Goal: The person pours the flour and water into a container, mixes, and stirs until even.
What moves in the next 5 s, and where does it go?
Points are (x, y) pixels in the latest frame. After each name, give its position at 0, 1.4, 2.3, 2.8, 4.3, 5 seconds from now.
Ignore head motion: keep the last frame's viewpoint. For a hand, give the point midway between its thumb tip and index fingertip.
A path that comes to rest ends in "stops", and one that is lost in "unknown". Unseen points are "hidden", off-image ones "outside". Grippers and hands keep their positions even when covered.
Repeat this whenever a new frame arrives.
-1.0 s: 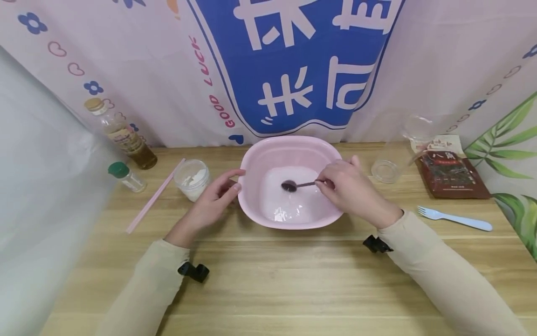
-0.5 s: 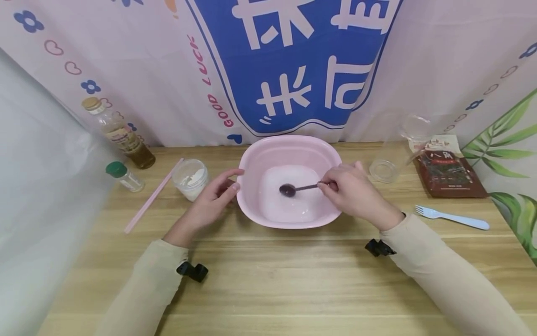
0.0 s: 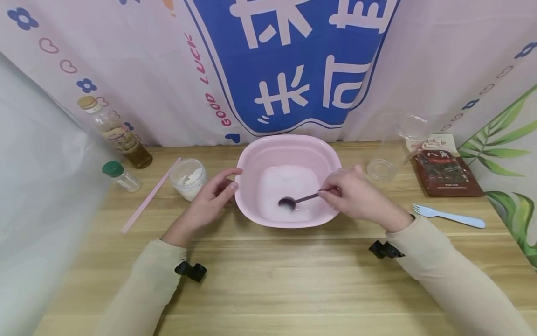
dark brown long-handled spoon: (307, 197) (296, 195) (297, 187) (326, 176) (322, 175) (321, 189)
right hand: (314, 194) (303, 192) (299, 190) (324, 179) (318, 178) (325, 190)

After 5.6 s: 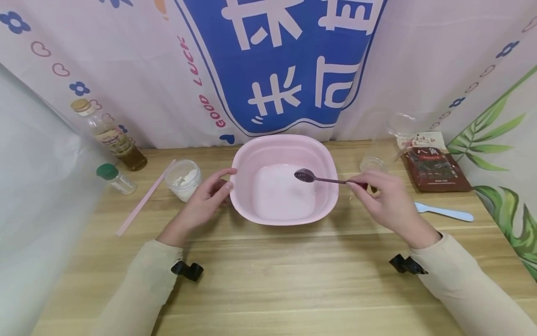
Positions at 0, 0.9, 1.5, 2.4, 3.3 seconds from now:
dark brown long-handled spoon: (328, 180) (370, 192) (381, 213) (370, 227) (366, 223)
right hand: (341, 185) (386, 203) (395, 224) (380, 240) (375, 229)

